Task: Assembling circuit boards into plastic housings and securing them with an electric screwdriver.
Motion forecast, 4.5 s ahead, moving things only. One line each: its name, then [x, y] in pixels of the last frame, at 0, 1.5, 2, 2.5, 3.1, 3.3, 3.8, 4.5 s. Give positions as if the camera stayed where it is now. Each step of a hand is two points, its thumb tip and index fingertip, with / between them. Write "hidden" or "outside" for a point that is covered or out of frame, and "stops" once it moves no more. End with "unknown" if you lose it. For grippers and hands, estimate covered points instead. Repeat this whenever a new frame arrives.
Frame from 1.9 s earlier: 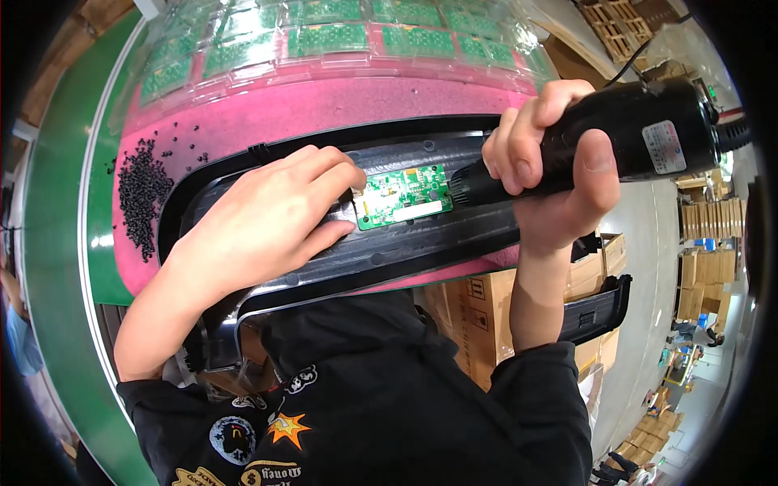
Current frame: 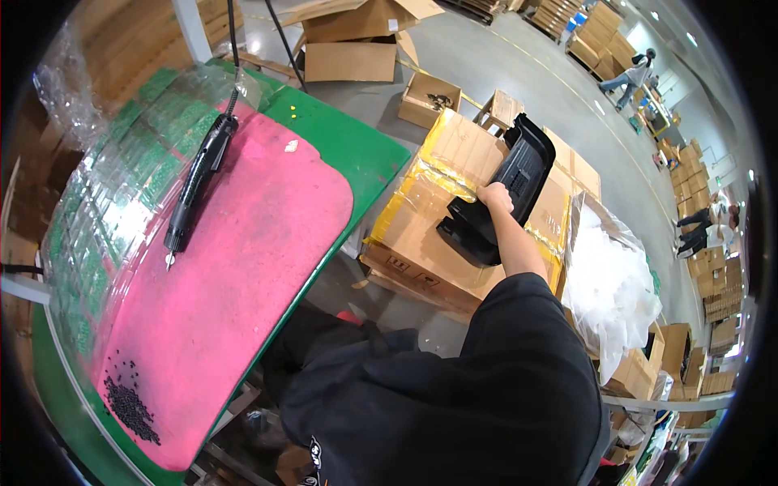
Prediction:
black plastic housing: [508, 188] [251, 288] [256, 306] stops
green circuit board: hidden hidden hidden hidden [36, 205] [37, 339] [86, 250] [188, 273]
right hand: [484, 189]/[499, 189] [133, 153]/[119, 137] [133, 123]/[129, 118] [141, 118]/[125, 112] [50, 231]/[37, 202] [66, 393]/[39, 348] [107, 296]/[73, 226] [226, 261]/[192, 217]

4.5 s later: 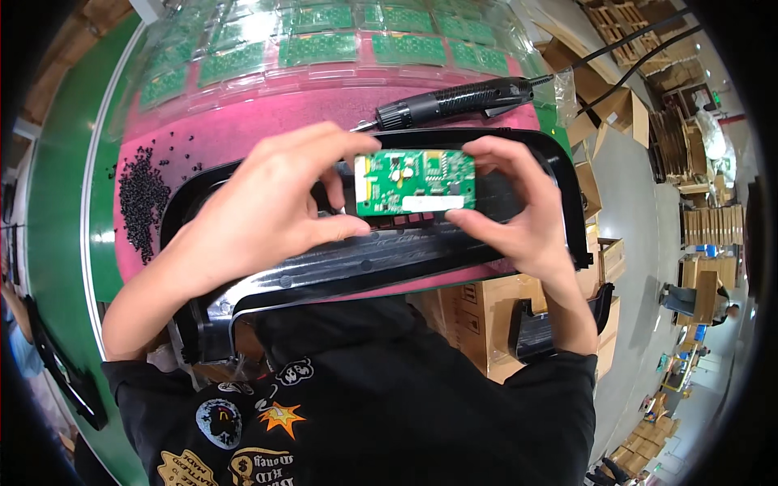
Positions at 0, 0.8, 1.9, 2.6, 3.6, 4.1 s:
black electric screwdriver: [452, 103] [452, 103] [443, 65] [551, 265] [572, 148] [550, 125]
green circuit board: [415, 182] [392, 202] [386, 209] stops
left hand: [354, 226]/[377, 152] [340, 239]/[352, 185] [167, 157]/[166, 155] [337, 195]/[346, 176] [331, 201]/[340, 191] [340, 216]/[354, 204]
right hand: [455, 212]/[472, 145] [435, 229]/[436, 175] [484, 19]/[482, 5] [733, 353]/[723, 208] [646, 136]/[558, 89] [607, 102]/[524, 77]

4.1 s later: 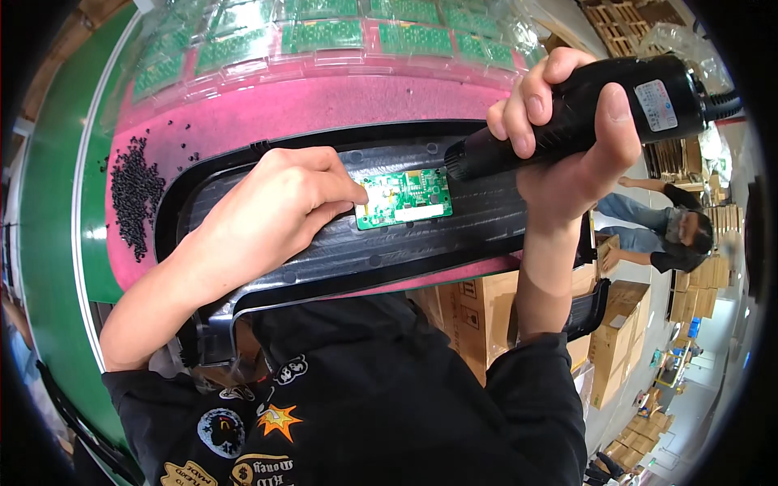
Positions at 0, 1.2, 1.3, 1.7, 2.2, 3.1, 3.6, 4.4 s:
black electric screwdriver: [577, 115] [491, 229] [480, 229] [519, 222] [522, 125] [473, 76] [479, 205] [518, 189]
left hand: [345, 207]/[361, 195] [350, 208]/[358, 193] [347, 208]/[356, 191] [344, 200]/[355, 183] [332, 196]/[342, 178] [329, 185]/[347, 161] [347, 200]/[393, 126] [322, 194]/[334, 177]
right hand: [629, 98]/[546, 67] [637, 407]/[632, 215] [626, 416]/[619, 223] [682, 299]/[563, 118] [639, 117]/[468, 50] [512, 49]/[377, 52] unknown

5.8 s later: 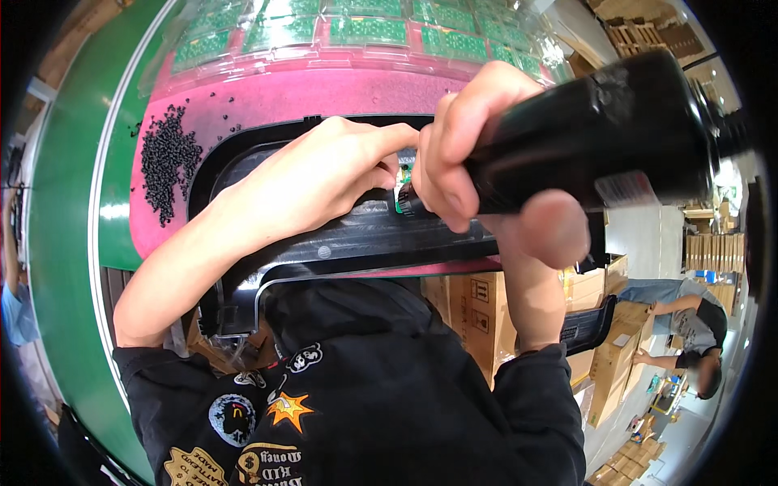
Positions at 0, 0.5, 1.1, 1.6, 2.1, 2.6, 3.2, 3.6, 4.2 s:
black electric screwdriver: [559, 152] [578, 205] [615, 208] [610, 178] [572, 206] [571, 217] [614, 180] [608, 172] [609, 151]
left hand: [385, 183]/[420, 147] [402, 203]/[438, 157] [409, 209]/[444, 136] [385, 198]/[412, 152] [407, 221]/[417, 189] [409, 210]/[400, 184] [386, 202]/[408, 157] [380, 202]/[402, 161] [342, 150]/[362, 83]
right hand: [563, 189]/[446, 104] [705, 311]/[658, 171] [707, 257]/[655, 160] [677, 180]/[609, 126] [702, 215]/[646, 151] [706, 329]/[677, 192] [692, 189]/[618, 124] [674, 169]/[594, 119] [643, 129]/[564, 98]

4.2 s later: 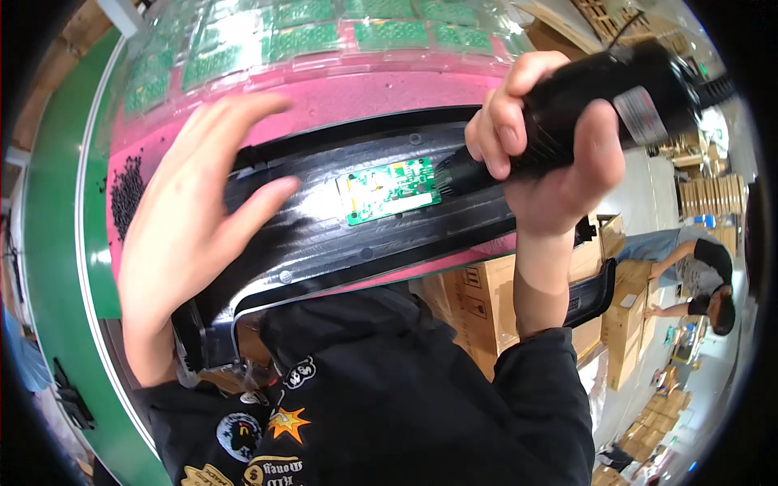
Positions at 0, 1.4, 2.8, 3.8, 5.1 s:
black electric screwdriver: [571, 119] [463, 84] stops
black plastic housing: [379, 219] [42, 349] [58, 381] stops
green circuit board: [389, 191] hidden [56, 382] stops
black plastic housing: [586, 298] [573, 290] [351, 217] [327, 222] [327, 222]
green circuit board: hidden hidden hidden outside [354, 185]
left hand: [271, 183]/[274, 110] [85, 392]/[77, 383] [181, 278]/[178, 285] [192, 224]/[142, 121] [308, 229]/[311, 167]
right hand: [602, 92]/[498, 72] [568, 269]/[566, 276] outside [228, 39]/outside [411, 202]/[399, 150]

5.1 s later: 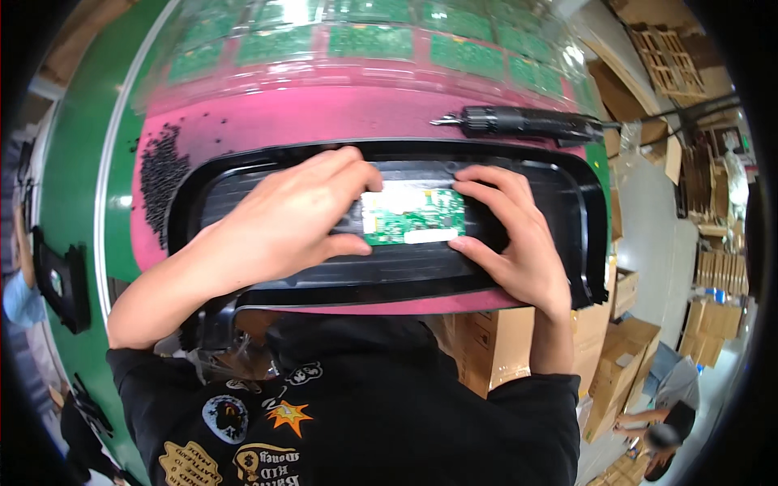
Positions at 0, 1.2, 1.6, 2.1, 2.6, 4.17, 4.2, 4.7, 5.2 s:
black electric screwdriver: [523, 123] [543, 80] [620, 328] [578, 398] [617, 250] [562, 249] [559, 250] [532, 230] [559, 165]
left hand: [355, 243]/[374, 184] [228, 106]/[227, 101] [373, 217]/[368, 193] [379, 222]/[392, 206] [334, 191]/[380, 167] [396, 223]/[416, 183] [394, 222]/[413, 182] [368, 201]/[380, 164] [351, 136]/[345, 125]
right hand: [461, 241]/[464, 188] [569, 48]/[540, 35] unknown

